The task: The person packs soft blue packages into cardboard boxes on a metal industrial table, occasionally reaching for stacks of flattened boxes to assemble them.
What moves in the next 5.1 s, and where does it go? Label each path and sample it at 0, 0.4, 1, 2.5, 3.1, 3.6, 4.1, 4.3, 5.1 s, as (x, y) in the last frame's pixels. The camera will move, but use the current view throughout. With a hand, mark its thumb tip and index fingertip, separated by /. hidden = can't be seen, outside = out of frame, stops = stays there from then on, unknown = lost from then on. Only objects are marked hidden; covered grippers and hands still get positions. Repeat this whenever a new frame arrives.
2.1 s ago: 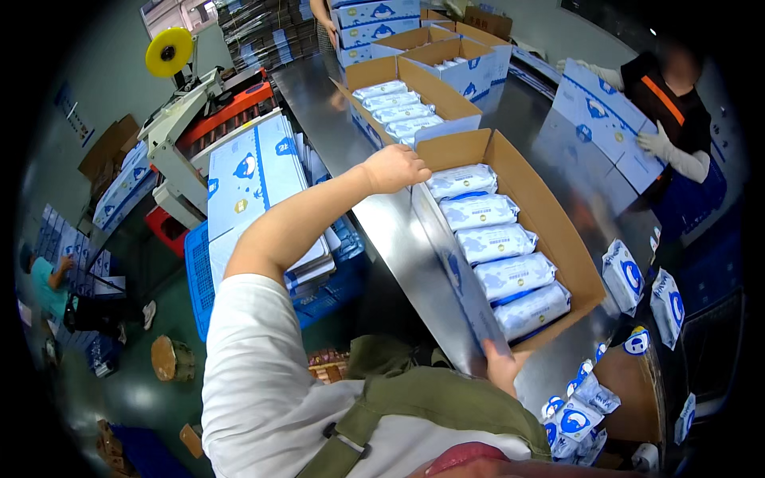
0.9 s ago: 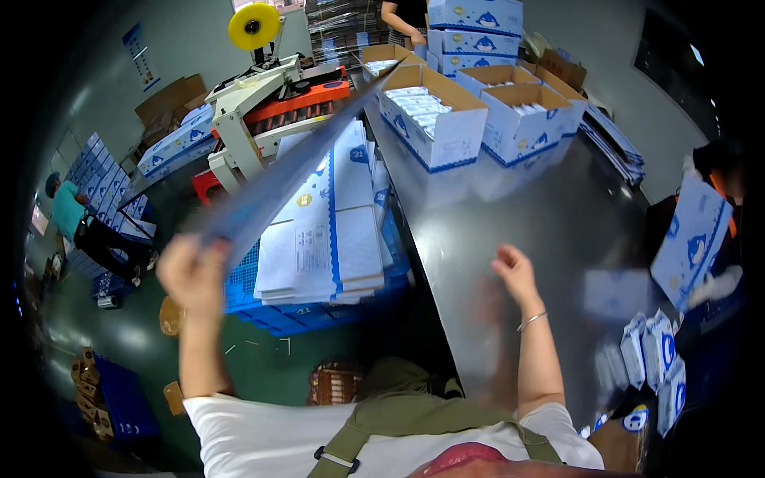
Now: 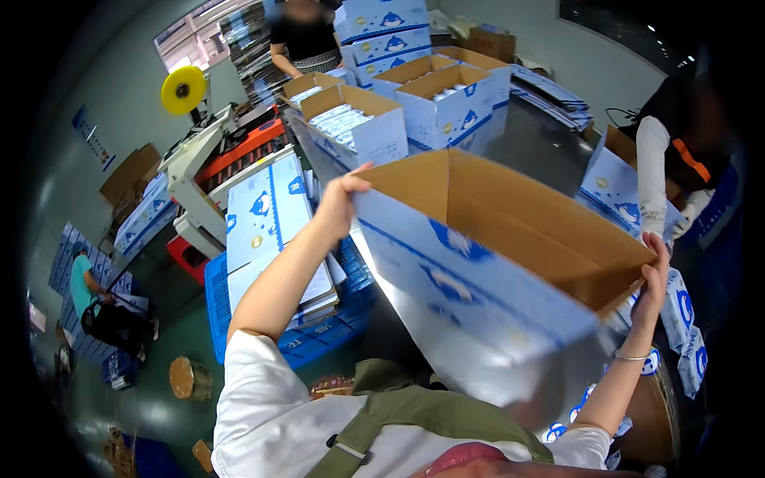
blue printed cardboard box: (490, 251) (464, 245) (575, 240) (431, 189) (497, 232) (496, 242) (473, 212) stops
soft blue wipes package: hidden hidden hidden (696, 343) (666, 265) (423, 224) stops
left hand: (367, 186)/(380, 170) (396, 207)/(390, 198) (482, 283)/(480, 252) (349, 184)/(350, 174) (408, 181)/(399, 183) (409, 181)/(408, 180) (501, 284)/(515, 259) (506, 334)/(514, 304) (503, 337)/(509, 309)
right hand: (635, 266)/(644, 232) (551, 266)/(567, 215) (556, 327)/(559, 312) (594, 302)/(603, 270) (650, 287)/(677, 269) (458, 281)/(462, 259) (513, 348)/(537, 332) (568, 353)/(588, 337) (680, 341)/(692, 317)

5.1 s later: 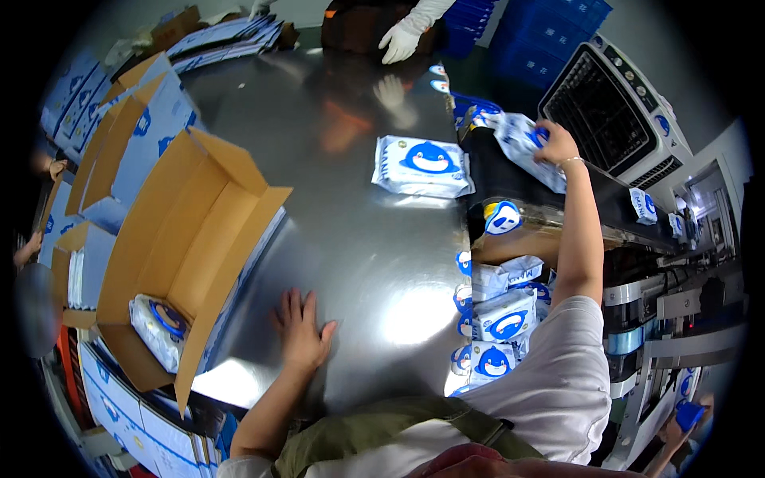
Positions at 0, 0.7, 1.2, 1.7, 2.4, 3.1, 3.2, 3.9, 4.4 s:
soft blue wipes package: (421, 166) (375, 367) (328, 377) (294, 389) (299, 395) (319, 389) (316, 386) (259, 375) (166, 295)
soft blue wipes package: (526, 146) (345, 370) (306, 369) (306, 349) (302, 349) (303, 349) (298, 352) (296, 363) (172, 264)
soft blue wipes package: (643, 206) (643, 206) (643, 206) (643, 206) (643, 206) (382, 326) (377, 296) (365, 276) (199, 208)
soft blue wipes package: hidden hidden (655, 244) (655, 244) (527, 135) (367, 295) (358, 246) (437, 222) (219, 176)
left hand: (332, 325)/(310, 297) (287, 331)/(284, 304) (298, 381)/(304, 339) (275, 394)/(278, 350) (280, 399)/(285, 355) (284, 393)/(297, 350) (280, 390)/(293, 348) (266, 412)/(211, 365) (183, 306)/(175, 305)
right hand: (537, 160)/(534, 127) (389, 374)/(364, 335) (317, 357)/(300, 298) (563, 181)/(582, 156) (530, 160)/(536, 124) (399, 313)/(373, 264) (386, 267)/(381, 213) (457, 229)/(428, 172) (247, 182)/(252, 167)

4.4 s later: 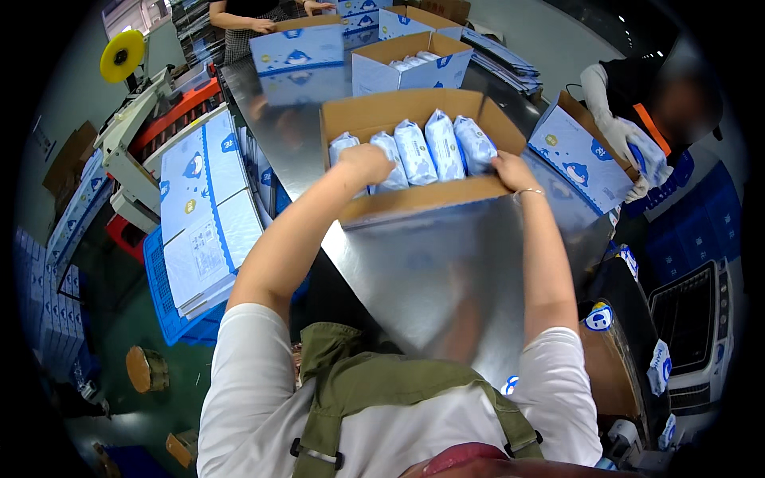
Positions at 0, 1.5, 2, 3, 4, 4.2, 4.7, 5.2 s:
blue printed cardboard box: (424, 161) (257, 48) (257, 48) (257, 48) (257, 48) hidden hidden hidden
blue printed cardboard box: (206, 203) (194, 143) (438, 176) (458, 208) (423, 193) (418, 173) (365, 179) (391, 160)
left hand: (394, 178)/(379, 173) (156, 184)/(150, 194) (328, 281)/(317, 265) (373, 245)/(367, 233) (334, 154)/(326, 149) (321, 145)/(317, 138) (314, 143)/(310, 138) (307, 140)/(303, 135)
right hand: (490, 163)/(494, 159) (383, 244)/(385, 225) (522, 179)/(512, 188) (519, 310)/(538, 256) (420, 277)/(437, 243) (416, 262)/(442, 221) (447, 277)/(466, 255) (453, 277)/(470, 255)

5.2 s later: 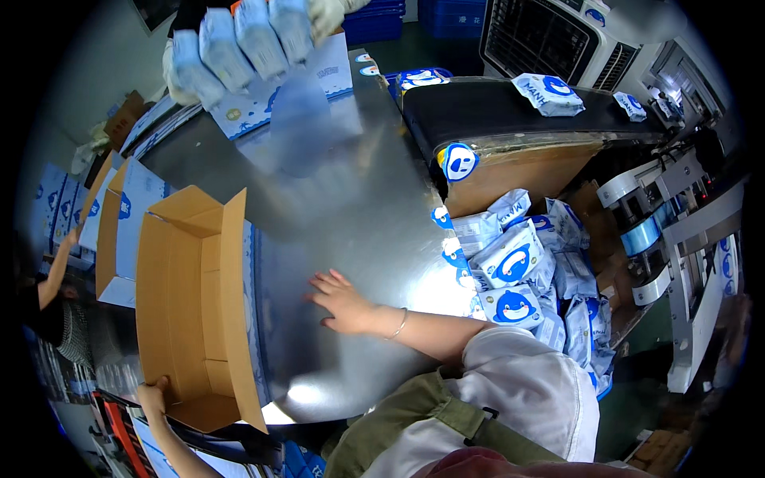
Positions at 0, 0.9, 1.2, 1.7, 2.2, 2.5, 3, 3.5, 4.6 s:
blue printed cardboard box: (201, 305) (224, 288) (234, 270) (192, 297) (184, 316) stops
soft blue wipes package: (547, 93) (280, 127) (215, 363) (182, 384) stops
soft blue wipes package: hidden hidden (411, 121) (411, 121) (411, 121) (411, 121) (411, 121) (298, 330) (315, 411)
soft blue wipes package: hidden hidden hidden (613, 117) (613, 117) (613, 117) (399, 83) (290, 289) (293, 361)
left hand: (163, 381)/(158, 380) (167, 353)/(165, 367) (163, 345)/(165, 354) (144, 347)/(127, 336) (331, 320)/(299, 301) (325, 321)/(295, 303) (332, 321)/(299, 307) (310, 320)/(289, 306) (297, 413)/(289, 368)
right hand: (325, 321)/(309, 292) (346, 147)/(338, 96) (228, 348)/(230, 340) (343, 307)/(333, 276) (341, 314)/(330, 286) (498, 120)/(494, 82) (448, 97)/(430, 68) (378, 289)/(331, 257) (361, 270)/(343, 239)

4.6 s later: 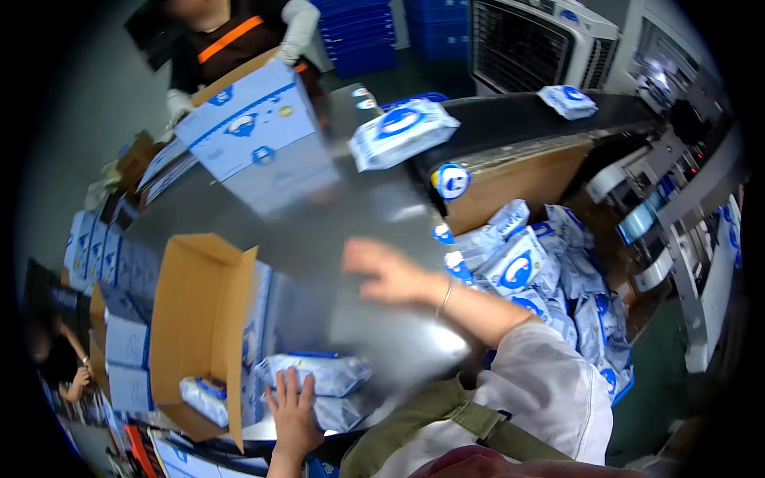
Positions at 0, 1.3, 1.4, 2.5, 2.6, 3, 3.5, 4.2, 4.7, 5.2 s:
blue printed cardboard box: (206, 335) (206, 335) (206, 335) (206, 335) (206, 335) (216, 356) (201, 355) (111, 355) stops
blue printed cardboard box: hidden hidden hidden outside outside outside outside outside (243, 327) (243, 325)
soft blue wipes package: (332, 412) (331, 410) (331, 411) (148, 413) (167, 388) (190, 391) (190, 391) hidden hidden hidden
soft blue wipes package: (313, 374) (320, 368) (320, 368) (166, 311) (183, 320) (226, 329) (226, 329) hidden hidden hidden
soft blue wipes package: (403, 133) (381, 308) (378, 313) (207, 222) (209, 256) (258, 288) (258, 288) hidden hidden hidden
soft blue wipes package: (568, 100) (349, 277) (345, 283) (164, 235) (176, 252) (237, 294) (237, 294) hidden hidden hidden
left hand: (317, 423)/(310, 380) (321, 418)/(318, 375) (319, 416)/(318, 375) (146, 382)/(132, 367) (159, 365)/(161, 363) (261, 408)/(245, 388) outside outside (193, 430)/(137, 407) (211, 335)/(170, 318)
right hand: (373, 286)/(354, 258) (389, 299)/(345, 264) (390, 313)/(344, 275) (187, 209)/(179, 171) (171, 240)/(171, 225) (278, 307)/(267, 294) (275, 385)/(263, 336) (231, 352)/(224, 345) (299, 312)/(322, 293) (234, 233)/(230, 201)

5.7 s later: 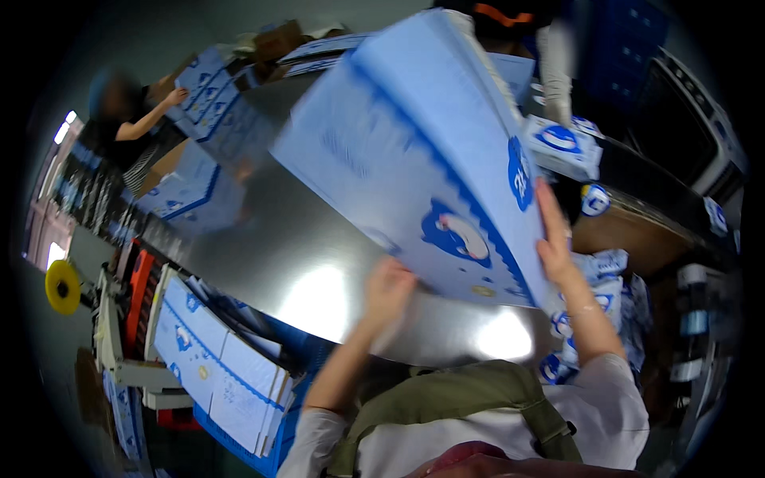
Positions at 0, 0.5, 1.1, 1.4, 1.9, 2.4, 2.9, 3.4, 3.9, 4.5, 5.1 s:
blue printed cardboard box: (418, 167) (366, 242) (330, 238) (332, 216) (341, 223) (330, 229) (344, 223) (333, 222) (334, 226) (369, 202) (336, 198)
soft blue wipes package: hidden hidden hidden hidden hidden hidden (680, 188) (680, 188) (591, 140) (315, 247) (281, 256)
left hand: (411, 279)/(403, 266) (342, 301)/(346, 273) (258, 240)/(250, 248) (260, 231)/(250, 241) (249, 237)/(243, 243) (254, 236)/(242, 247) (249, 235)/(244, 245) (241, 236)/(235, 238) (244, 240)/(236, 243) (280, 202)/(271, 214) (247, 218)/(237, 218)
right hand: (538, 244)/(537, 188) (410, 265)/(393, 257) (405, 269)/(383, 234) (392, 252)/(384, 219) (506, 212)/(508, 181) (482, 232)/(490, 207) (480, 230)/(489, 206) (491, 229)/(494, 205) (600, 152)/(595, 129) (346, 248)/(338, 242) (403, 286)/(382, 259)

